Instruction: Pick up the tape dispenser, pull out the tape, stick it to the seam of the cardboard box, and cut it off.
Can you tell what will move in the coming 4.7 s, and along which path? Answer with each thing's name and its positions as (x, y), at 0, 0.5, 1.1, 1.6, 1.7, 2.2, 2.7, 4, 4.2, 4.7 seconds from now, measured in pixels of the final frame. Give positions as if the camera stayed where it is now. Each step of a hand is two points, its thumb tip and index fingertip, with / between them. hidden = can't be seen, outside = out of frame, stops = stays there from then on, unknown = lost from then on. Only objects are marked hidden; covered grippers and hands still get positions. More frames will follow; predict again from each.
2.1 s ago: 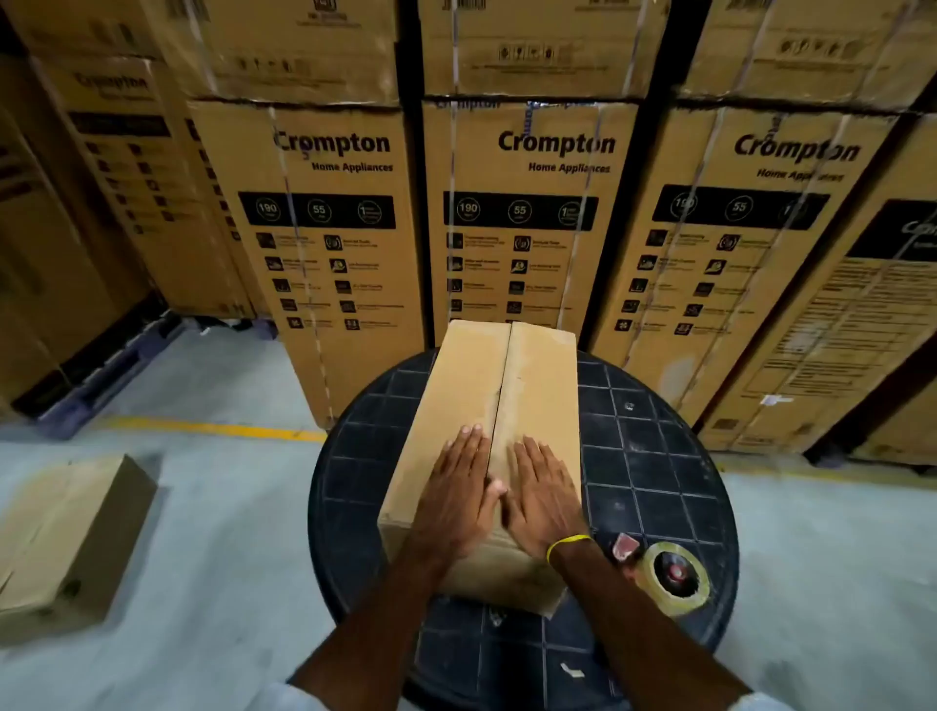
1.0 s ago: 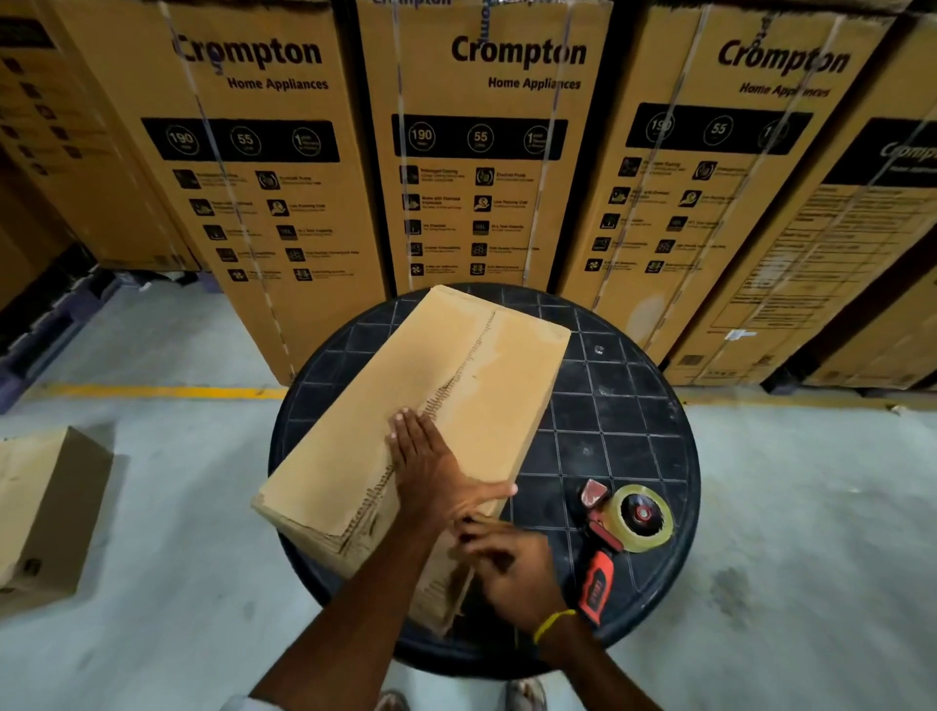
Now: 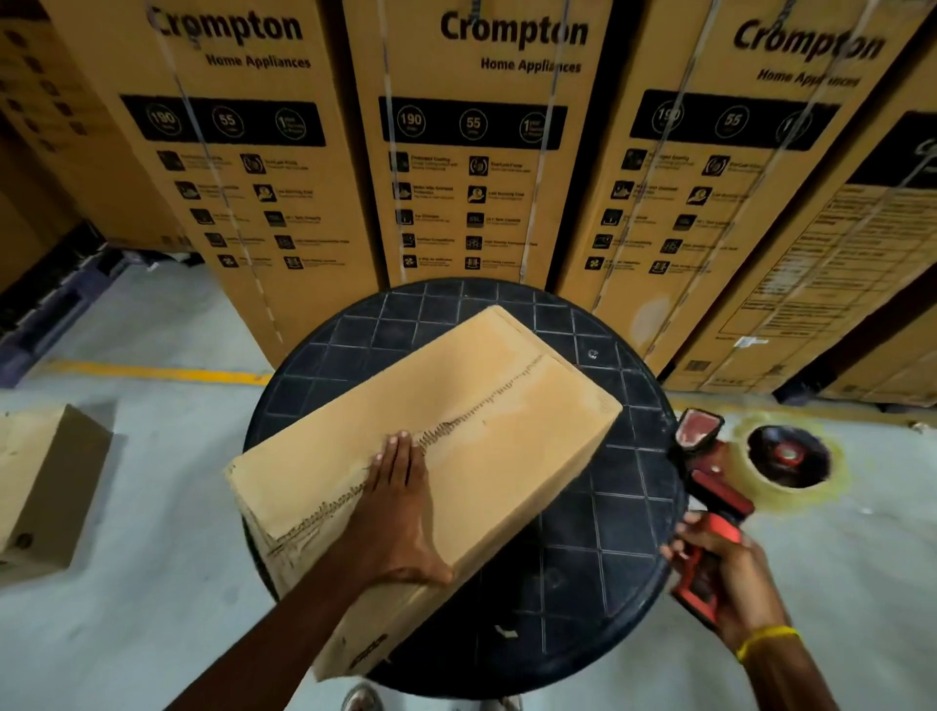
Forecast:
plain brown cardboard box: (425, 469) (453, 487) (440, 487) (440, 487) (440, 487) (440, 487) (440, 487) (445, 476) (460, 475) (466, 474)
red and black tape dispenser with clear tape roll: (739, 484) (552, 417) (456, 437) (454, 435) (440, 431) (321, 403) (348, 413) (359, 419) (405, 425) (575, 439)
left hand: (461, 572)/(413, 439) (383, 575)/(435, 437) (412, 461)/(456, 474) (370, 453)/(408, 461) (381, 471)/(399, 465) (255, 414)/(261, 419) (252, 420)/(256, 439) (357, 499)/(319, 417) (358, 492)/(325, 418) (438, 497)/(390, 420)
right hand: (676, 540)/(682, 524) (552, 478)/(556, 481) (464, 507)/(482, 515) (459, 509)/(470, 510) (441, 503)/(472, 490) (370, 449)/(356, 411) (387, 451)/(382, 436) (389, 459)/(408, 444) (448, 454)/(466, 442) (609, 470)/(615, 457)

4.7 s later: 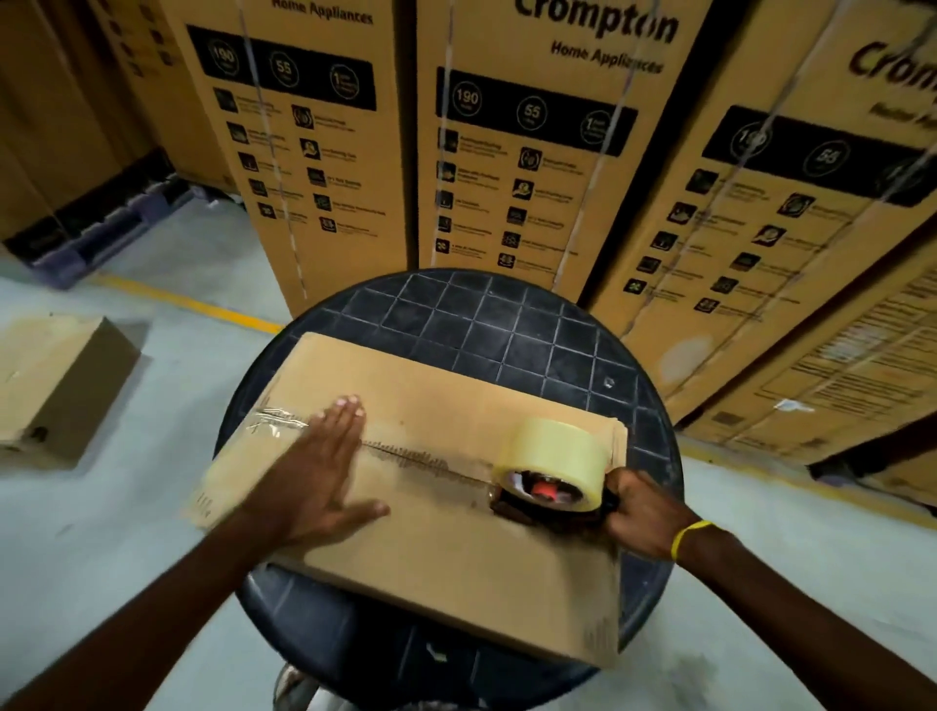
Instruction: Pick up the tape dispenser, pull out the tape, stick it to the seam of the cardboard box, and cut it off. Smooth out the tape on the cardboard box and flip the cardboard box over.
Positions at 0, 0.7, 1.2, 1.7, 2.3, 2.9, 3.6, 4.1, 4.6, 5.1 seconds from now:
plain brown cardboard box: (425, 484) (429, 485) (436, 425) (427, 408) (423, 405) (435, 406) (436, 402) (428, 399) (424, 404) (417, 400)
red and black tape dispenser with clear tape roll: (550, 476) (667, 515) (613, 537) (593, 569) (607, 578) (662, 566) (639, 578) stops
left hand: (385, 503)/(358, 409) (599, 613)/(533, 463) (540, 590)/(567, 474) (505, 568)/(544, 462) (501, 563)/(540, 459) (505, 558)/(543, 459) (521, 541)/(539, 460) (512, 540)/(529, 464) (514, 522)/(546, 463) (419, 402)/(444, 366)
right hand: (580, 519)/(595, 505) (708, 565)/(701, 542) (620, 597)/(624, 577) (593, 631)/(610, 616) (606, 664)/(613, 671) (622, 548)/(627, 561) (498, 536)/(549, 498) (531, 470)/(522, 474) (558, 444)/(559, 449) (436, 455)/(514, 424)

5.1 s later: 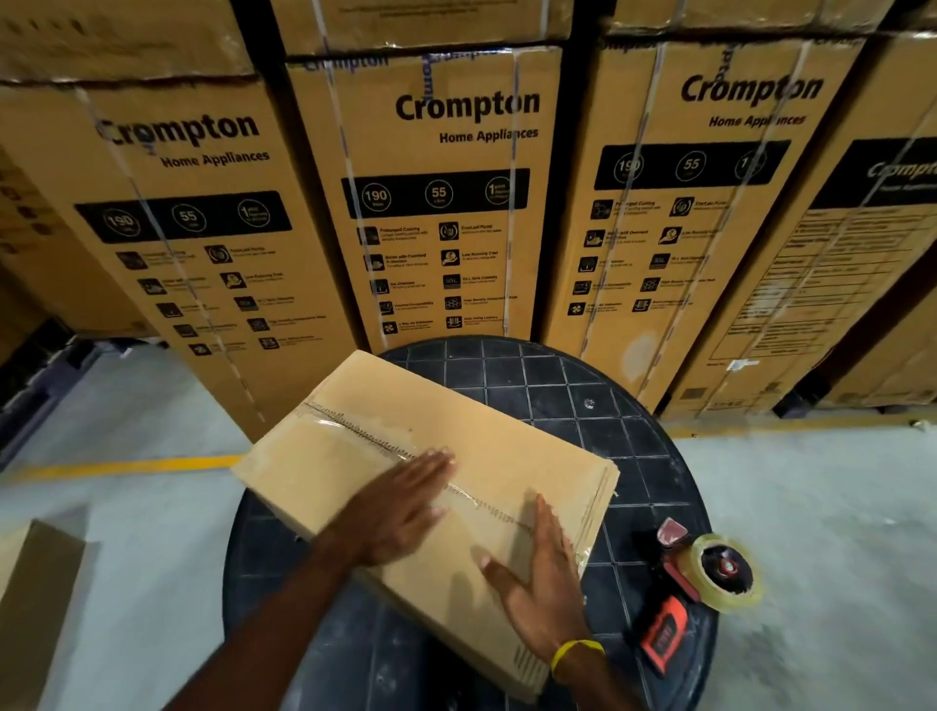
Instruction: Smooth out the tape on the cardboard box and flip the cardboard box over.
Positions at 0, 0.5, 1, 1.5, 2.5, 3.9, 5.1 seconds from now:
plain brown cardboard box: (435, 498) (459, 481) (474, 496) (454, 483) (461, 472) (463, 474) (484, 469)
red and black tape dispenser with clear tape roll: (700, 583) (700, 583) (700, 583) (700, 583) (700, 583) (700, 583) (758, 540)
left hand: (439, 501)/(450, 454) (404, 515)/(378, 464) (351, 469)/(394, 497) (369, 534)/(386, 493) (442, 606)/(415, 521) (510, 620)/(471, 516) (558, 601)/(516, 520)
right hand: (480, 552)/(540, 489) (541, 459)/(558, 418) (342, 573)/(394, 482) (333, 612)/(378, 494) (455, 608)/(444, 578) (581, 608)/(584, 581) (725, 579)/(723, 573)

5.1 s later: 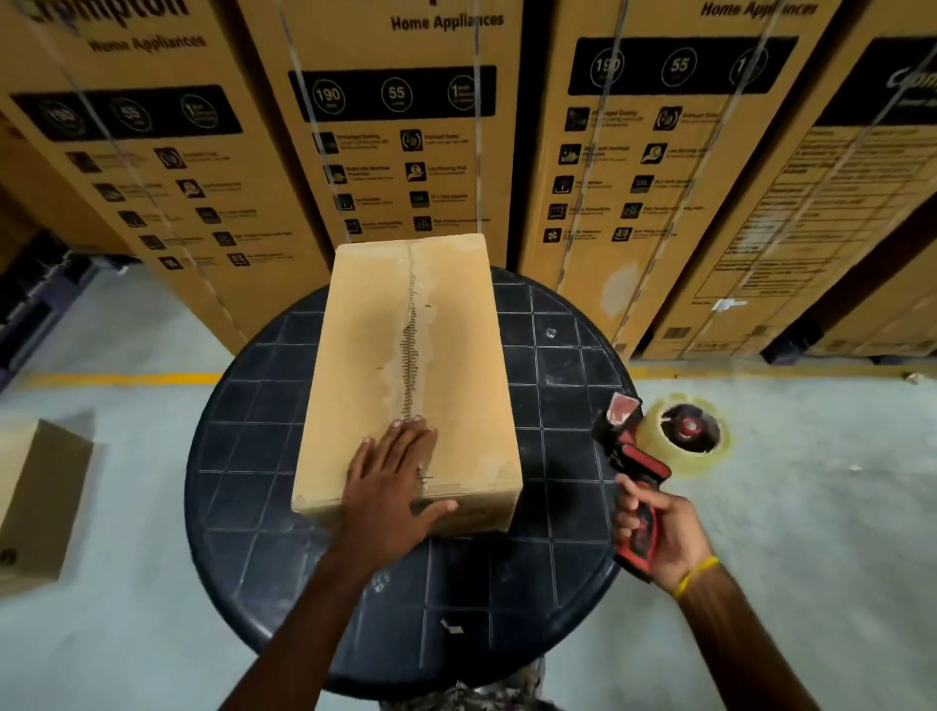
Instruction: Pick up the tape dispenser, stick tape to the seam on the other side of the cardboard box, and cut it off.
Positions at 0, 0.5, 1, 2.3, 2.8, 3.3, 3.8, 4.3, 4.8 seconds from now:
red and black tape dispenser with clear tape roll: (659, 457) (540, 418) (441, 427) (435, 463) (436, 465) (474, 466) (586, 460) (603, 473) (622, 497)
left hand: (457, 499)/(429, 427) (423, 417)/(468, 439) (385, 455)/(396, 451) (295, 498)/(287, 502) (266, 480)/(261, 472) (324, 507)/(356, 484) (323, 520)/(354, 480) (323, 510)/(349, 485) (327, 517)/(348, 484)
right hand: (616, 489)/(617, 485) (522, 486)/(533, 497) (423, 503)/(447, 477) (461, 499)/(465, 477) (471, 500)/(460, 486) (516, 491)/(520, 477) (639, 492)/(629, 480) (636, 522)/(635, 527) (582, 520)/(590, 540)

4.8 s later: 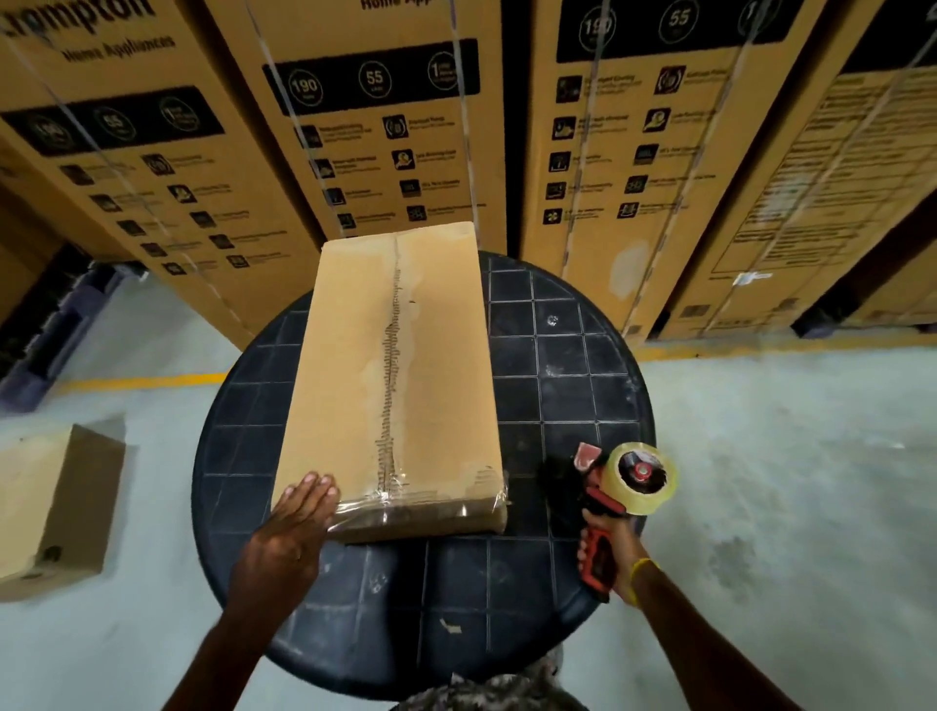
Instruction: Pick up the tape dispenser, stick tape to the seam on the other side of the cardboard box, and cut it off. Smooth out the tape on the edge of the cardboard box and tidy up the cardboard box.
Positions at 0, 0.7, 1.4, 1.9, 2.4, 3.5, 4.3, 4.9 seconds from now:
left hand: (311, 525)/(332, 490) (303, 536)/(330, 490) (457, 510)/(466, 487) (461, 521)/(476, 498) (468, 526)/(477, 512) (479, 500)/(467, 478) (450, 503)/(449, 452) (418, 529)/(412, 475)
right hand: (581, 519)/(588, 540) (511, 489)/(502, 476) (504, 530)/(505, 476) (494, 559)/(489, 520) (508, 521)/(497, 496) (484, 493)/(491, 523) (449, 501)/(462, 458) (412, 510)/(430, 473)

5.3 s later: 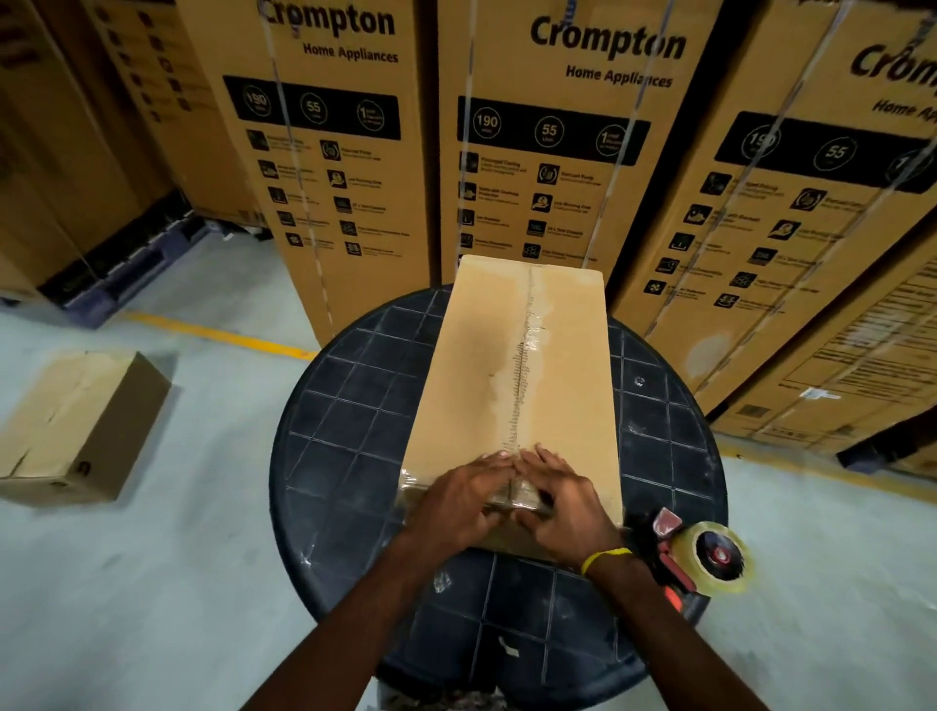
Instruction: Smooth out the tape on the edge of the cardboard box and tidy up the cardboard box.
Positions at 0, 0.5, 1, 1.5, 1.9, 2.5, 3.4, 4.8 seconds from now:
plain brown cardboard box: (517, 399) (517, 399) (516, 401) (518, 400) (517, 400) (515, 398) (516, 397) (458, 438)
left hand: (503, 520)/(517, 465) (361, 480)/(398, 501) (363, 461)/(390, 487) (386, 482)/(407, 511) (420, 486)/(421, 504) (421, 496)/(412, 484) (423, 498)/(416, 488) (468, 563)/(435, 425)
right hand: (514, 507)/(515, 448) (516, 515)/(512, 455) (515, 515)/(512, 455) (516, 517)/(513, 457) (514, 514)/(513, 455) (481, 521)/(486, 463) (587, 513)/(550, 491) (483, 457)/(480, 456)

